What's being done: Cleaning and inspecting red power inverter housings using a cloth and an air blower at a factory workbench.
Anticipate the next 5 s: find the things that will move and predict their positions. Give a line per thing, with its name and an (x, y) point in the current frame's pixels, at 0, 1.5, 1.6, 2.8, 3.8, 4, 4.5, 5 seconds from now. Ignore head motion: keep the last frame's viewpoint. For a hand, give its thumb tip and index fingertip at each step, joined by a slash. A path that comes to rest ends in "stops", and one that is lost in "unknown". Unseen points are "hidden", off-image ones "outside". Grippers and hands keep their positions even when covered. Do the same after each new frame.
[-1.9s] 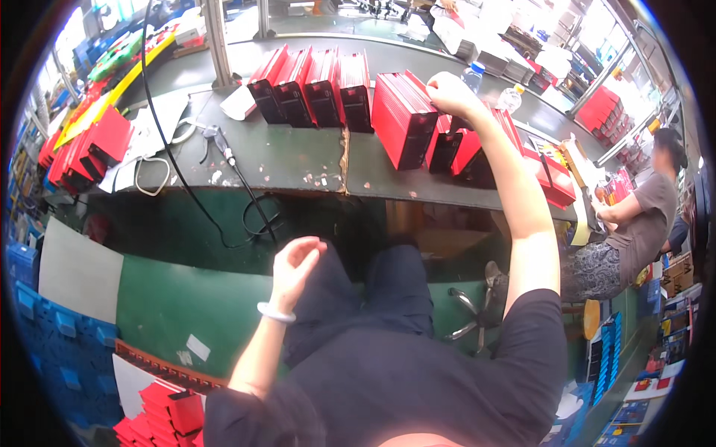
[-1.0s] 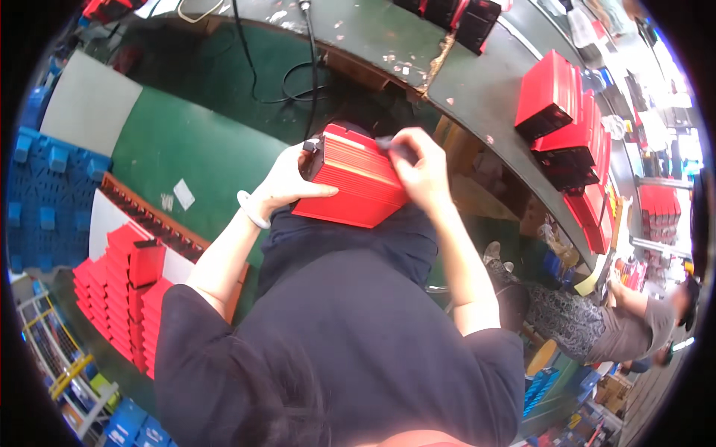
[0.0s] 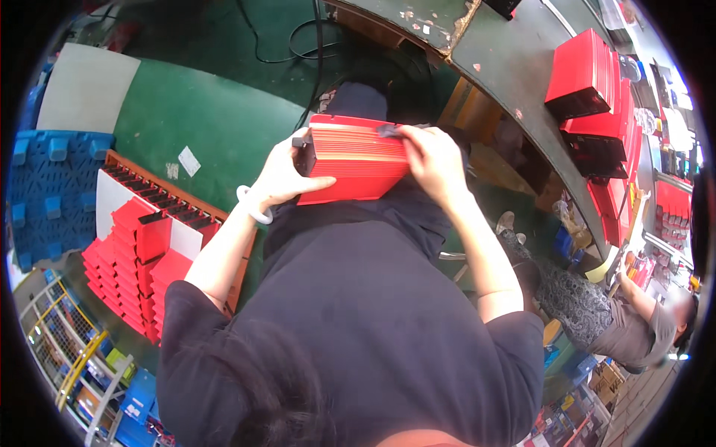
red power inverter: (352, 160) (311, 113) (308, 109) (290, 77) (303, 90) (301, 89) (298, 88) (241, 109)
gray cleaning cloth: (390, 132) (448, 130) (429, 141) (419, 95) (421, 54) (390, 33) (343, 75) outside
left hand: (335, 179)/(329, 136) (261, 122)/(280, 113) (256, 118)/(281, 109) (227, 98)/(261, 82) (241, 107)/(280, 91) (240, 106)/(276, 91) (239, 103)/(276, 88) (194, 137)/(217, 118)
right hand: (406, 142)/(401, 130) (480, 102)/(468, 95) (455, 106)/(442, 103) (446, 60)/(447, 56) (442, 37)/(442, 31) (379, 57)/(384, 45) (349, 104)/(336, 88) outside

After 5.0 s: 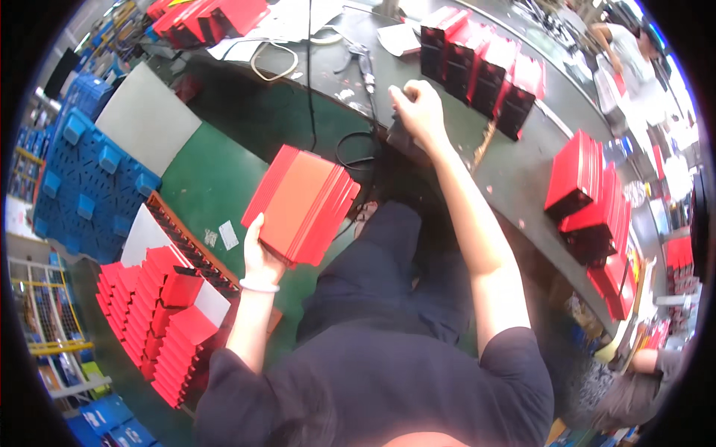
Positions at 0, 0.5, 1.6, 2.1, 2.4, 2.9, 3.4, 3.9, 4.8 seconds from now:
red power inverter: (301, 205) (272, 212) (235, 258) (234, 254) (233, 253) (240, 243) (249, 241) stops
gray cleaning cloth: (403, 129) (389, 98) hidden hidden hidden hidden hidden hidden hidden
air blower gun with hose: (361, 60) (384, 58) (318, 250) (322, 242) (324, 234) (325, 232) (323, 228) (334, 224) (322, 223)
left hand: (259, 216)/(279, 206) (236, 231)/(254, 219) (206, 270)/(216, 266) (208, 266)/(218, 261) (208, 264)/(216, 258) (225, 257)/(223, 248) (247, 252)/(232, 240) (250, 255)/(226, 243) (253, 260)/(227, 246)
right hand: (383, 95)/(398, 101) (380, 70)/(377, 58) (334, 258)/(337, 247) (345, 256)/(346, 245) (347, 255)/(350, 245) (347, 255)/(349, 244) (338, 250)/(346, 242) (352, 243)/(358, 237) (342, 245)/(347, 237)

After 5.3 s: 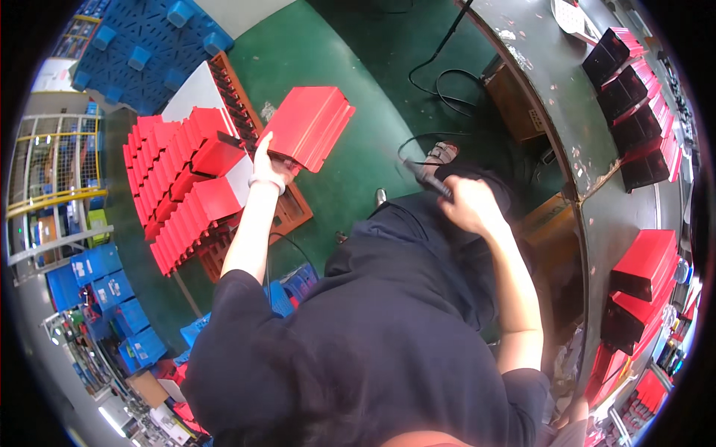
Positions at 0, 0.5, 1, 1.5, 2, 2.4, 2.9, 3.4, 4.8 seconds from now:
red power inverter: (307, 127) (312, 127) (325, 127) (356, 97) (398, 111) (404, 115) (423, 109) (427, 111) (429, 129)
gray cleaning cloth: hidden hidden (541, 81) (530, 38) (511, 97) (437, 143) (555, 101) (429, 183) (530, 169)
air blower gun with hose: (427, 179) (420, 164) (574, 24) (540, 30) stops
left hand: (272, 129)/(284, 130) (274, 130)/(282, 130) (283, 125)/(305, 120) (303, 98)/(331, 96) (338, 100)/(367, 103) (353, 99)/(376, 101) (365, 94)/(393, 99) (376, 92)/(399, 96) (364, 112)/(394, 105)
right hand: (441, 203)/(445, 192) (435, 189)/(439, 182) (557, 34)/(544, 33) (537, 19)/(548, 13) (509, 80)/(524, 78) (436, 176)/(433, 165) (553, 115)/(561, 112) (435, 204)/(428, 187) (545, 173)/(536, 161)

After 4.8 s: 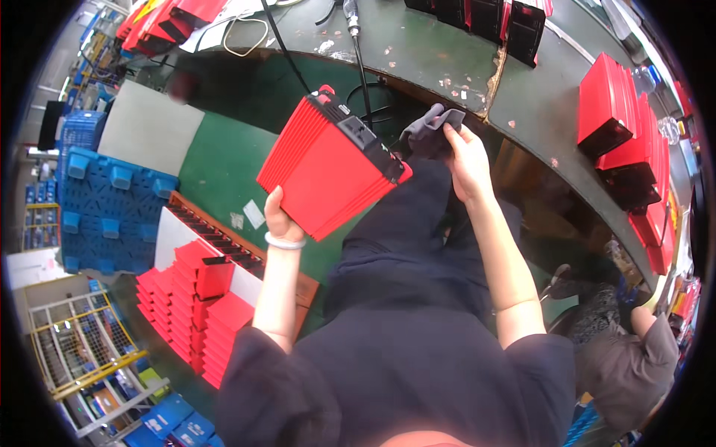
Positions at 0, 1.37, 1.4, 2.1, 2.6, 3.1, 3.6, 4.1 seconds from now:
red power inverter: (332, 164) (342, 177) (341, 176) (365, 169) (388, 164) (388, 173) (442, 176) (576, 134)
gray cleaning cloth: (431, 131) (385, 133) (385, 135) (426, 129) hidden hidden hidden (610, 202)
left hand: (274, 189)/(297, 165) (294, 194)/(312, 163) (293, 194)/(312, 164) (326, 163)/(334, 149) (298, 136)/(359, 147) (308, 148)/(358, 156) (392, 178)/(394, 127) (434, 168)/(436, 116)
right hand: (445, 123)/(431, 120) (395, 170)/(387, 139) (395, 169)/(386, 139) (408, 154)/(411, 129) (436, 150)/(417, 147) (441, 155)/(423, 149) (470, 220)/(505, 163) (566, 171)/(606, 177)

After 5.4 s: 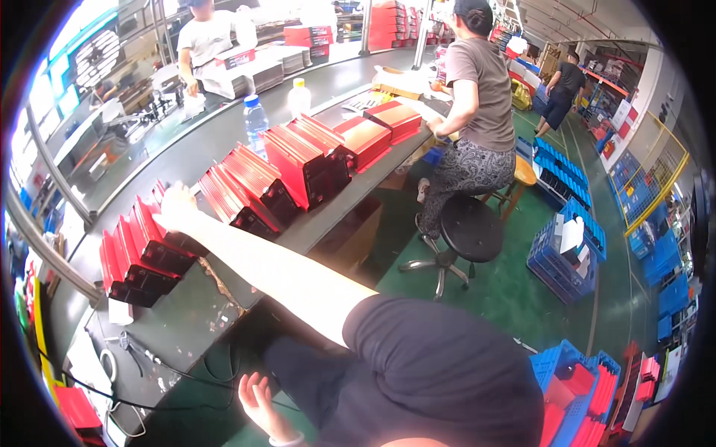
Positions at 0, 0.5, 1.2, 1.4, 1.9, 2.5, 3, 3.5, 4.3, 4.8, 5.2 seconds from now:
red power inverter: (179, 227) (191, 222) (253, 319) (287, 369) (264, 414) outside outside outside outside outside outside
gray cleaning cloth: hidden (164, 201) (240, 261) (243, 346) (141, 331) hidden hidden hidden hidden hidden hidden
air blower gun with hose: (134, 345) (134, 345) (134, 345) (134, 345) (134, 345) (170, 326) (269, 416) (300, 410) (314, 425) (305, 417) (279, 420)
left hand: (251, 385)/(244, 374) (249, 392)/(242, 381) (262, 395)/(200, 377) (295, 415)/(249, 386) (282, 446)/(246, 445) outside outside outside outside outside outside
right hand: (159, 204)/(170, 194) (163, 190)/(174, 189) (235, 287)/(238, 281) (248, 354)/(249, 354) (140, 348)/(144, 317) (199, 332)/(167, 327) (292, 407)/(283, 395) (307, 395)/(296, 390) (313, 409)/(303, 408) (313, 403)/(302, 401) (298, 411)/(291, 404)

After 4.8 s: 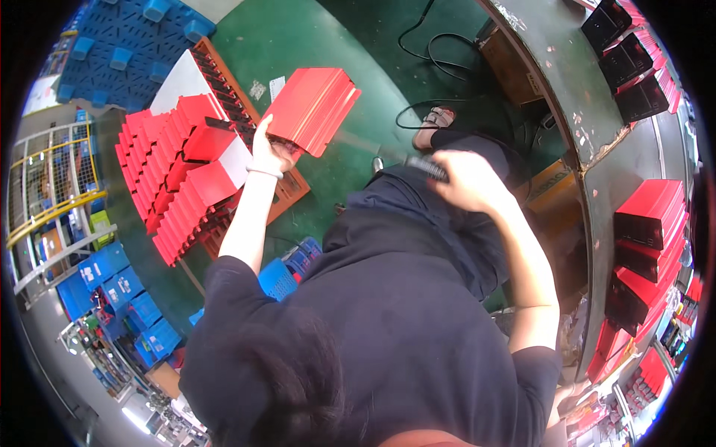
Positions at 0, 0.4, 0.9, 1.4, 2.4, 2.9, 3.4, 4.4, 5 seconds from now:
red power inverter: (310, 111) (306, 112) (305, 105) (364, 80) (421, 138) (430, 122) (430, 136) (419, 150) (418, 150)
gray cleaning cloth: hidden hidden hidden outside (530, 188) (502, 205) (459, 239) (463, 230) (452, 239)
air blower gun with hose: (416, 163) (415, 125) (452, 131) outside hidden hidden hidden hidden hidden
left hand: (270, 114)/(285, 114) (265, 114)/(282, 115) (266, 111)/(285, 104) (297, 86)/(333, 75) (369, 104)/(404, 95) (384, 92)/(415, 88) (380, 109)/(406, 107) (372, 127)/(402, 118) (372, 130)/(404, 120)
right hand: (433, 181)/(438, 167) (425, 155)/(433, 147) (459, 167)/(459, 154) outside (521, 181)/(529, 178) (497, 214)/(503, 200) (469, 249)/(468, 232) (464, 245)/(468, 230) (457, 254)/(464, 240)

